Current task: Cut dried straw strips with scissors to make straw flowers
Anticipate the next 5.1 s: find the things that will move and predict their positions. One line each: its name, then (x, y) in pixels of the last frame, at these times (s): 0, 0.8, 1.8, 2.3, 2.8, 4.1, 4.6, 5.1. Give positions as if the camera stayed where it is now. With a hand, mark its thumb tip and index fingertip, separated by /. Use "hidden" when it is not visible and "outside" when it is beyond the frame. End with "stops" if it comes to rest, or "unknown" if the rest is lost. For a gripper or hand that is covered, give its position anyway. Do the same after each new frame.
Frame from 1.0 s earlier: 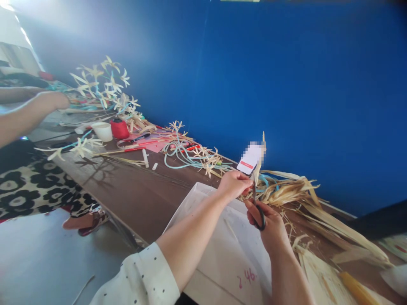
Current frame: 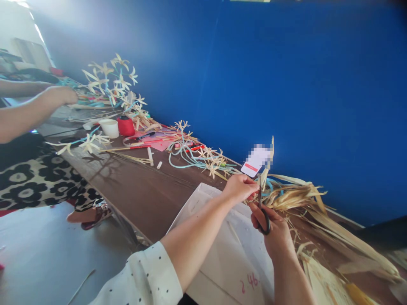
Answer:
dried straw strip: (266, 168) (261, 166) (258, 167) (258, 167) (255, 169) (253, 170) (253, 170) (247, 168)
left hand: (260, 186)/(257, 188) (258, 183)/(255, 186) (257, 185)/(256, 187) (258, 180)/(255, 184) (255, 181)/(254, 184) (253, 180)/(252, 182) (254, 180)/(252, 182) (250, 172)/(249, 173)
right hand: (254, 209)/(253, 216) (254, 209)/(250, 209) (252, 207)/(249, 208) (252, 206)/(249, 207) (250, 207)/(248, 206) (249, 207)/(246, 207) (250, 207)/(247, 207) (245, 208)/(243, 212)

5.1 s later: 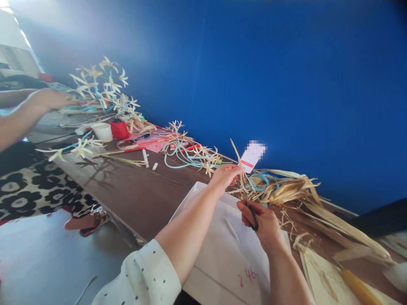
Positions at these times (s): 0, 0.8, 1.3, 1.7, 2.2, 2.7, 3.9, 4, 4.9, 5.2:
black-handled scissors: (250, 209) (247, 210) (248, 209) (248, 208) (249, 208) (250, 208) (270, 205) stops
dried straw strip: (240, 164) (236, 164) (239, 162) (240, 162) (241, 163) (242, 163) (256, 178) (255, 178) (236, 160) (240, 162)
left hand: (244, 168)/(243, 169) (239, 165)/(238, 171) (242, 165)/(241, 171) (242, 164)/(242, 171) (245, 167)/(244, 172) (245, 166)/(245, 172) (259, 176)/(256, 181) (259, 175)/(256, 181) (239, 164)/(237, 171) (243, 166)/(241, 172)
right hand: (240, 204)/(238, 208) (237, 204)/(236, 207) (238, 204)/(237, 206) (238, 204)/(238, 206) (240, 203)/(240, 204) (241, 203)/(239, 204) (261, 200)/(263, 194) (261, 200)/(263, 194) (255, 202)/(257, 196) (260, 200)/(258, 197)

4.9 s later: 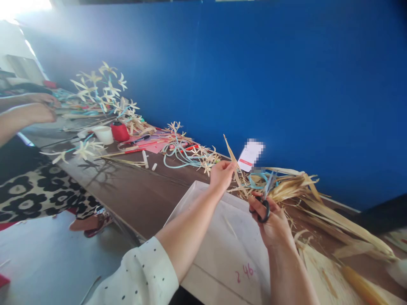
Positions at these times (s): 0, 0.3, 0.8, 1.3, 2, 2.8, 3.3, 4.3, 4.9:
black-handled scissors: (265, 201) (265, 201) (277, 201) (278, 202) (282, 204) (288, 203) (288, 204) (291, 206) (276, 202)
dried straw strip: (233, 158) (236, 160) (264, 190) (265, 192) (265, 192) (269, 195) (269, 196) (269, 197) (260, 179)
left hand: (235, 162)/(234, 169) (239, 164)/(238, 170) (263, 197)/(256, 201) (264, 197)/(255, 205) (261, 199)/(257, 201) (259, 204)/(257, 202) (259, 206)/(258, 204) (263, 200)/(258, 200) (249, 186)/(248, 188)
right hand: (251, 199)/(254, 193) (256, 197)/(254, 194) (265, 196)/(272, 189) (267, 196)/(272, 190) (269, 196)/(273, 191) (275, 197)/(278, 194) (275, 197)/(278, 194) (278, 197)/(281, 195) (268, 195)/(265, 191)

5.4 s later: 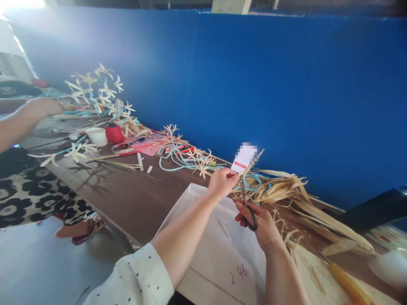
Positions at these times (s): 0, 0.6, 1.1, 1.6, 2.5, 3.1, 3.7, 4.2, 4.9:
black-handled scissors: (247, 208) (251, 206) (252, 205) (252, 205) (263, 202) (262, 204) (264, 204) (266, 203) (246, 207)
dried straw strip: (249, 168) (253, 176) (252, 178) (252, 176) (243, 182) (248, 185) (249, 194) (249, 191) (239, 172)
left hand: (238, 177)/(238, 178) (243, 180)/(241, 182) (243, 180)/(241, 182) (244, 181)/(242, 182) (244, 182)/(244, 182) (249, 186)/(247, 185) (251, 191)/(249, 191) (250, 187)/(249, 189) (241, 174)/(241, 177)
right hand: (240, 205)/(235, 203) (243, 204)/(241, 203) (244, 205)/(242, 207) (244, 204)/(243, 210) (253, 199)/(253, 197) (251, 199)/(255, 191) (254, 200)/(258, 193) (254, 198)/(258, 192) (240, 204)/(235, 198)

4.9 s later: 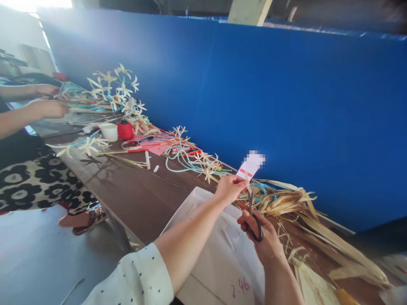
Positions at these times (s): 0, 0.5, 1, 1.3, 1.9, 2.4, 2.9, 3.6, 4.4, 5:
dried straw strip: (247, 180) (248, 181) (247, 179) (248, 180) (249, 184) (250, 185) (252, 187) (251, 188) (249, 186) (247, 185)

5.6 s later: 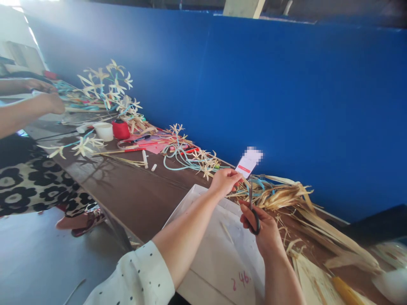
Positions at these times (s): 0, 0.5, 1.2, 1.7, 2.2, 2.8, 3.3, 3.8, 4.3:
black-handled scissors: (252, 211) (252, 211) (255, 208) (255, 209) (257, 209) (258, 209) (258, 209) (259, 209) (272, 209)
dried straw strip: (245, 181) (245, 181) (247, 182) (250, 186) (248, 194) stops
left hand: (243, 175)/(242, 179) (243, 174)/(242, 179) (244, 177)/(242, 178) (249, 183)/(246, 183) (249, 192)/(249, 190) (250, 195)/(247, 194) stops
right hand: (244, 207)/(240, 202) (244, 208)/(241, 203) (248, 205)/(245, 199) (248, 205)/(245, 199) (250, 203)/(247, 200) (251, 203)/(247, 200) (250, 203)/(247, 200) (250, 204)/(247, 201) (260, 204)/(265, 197)

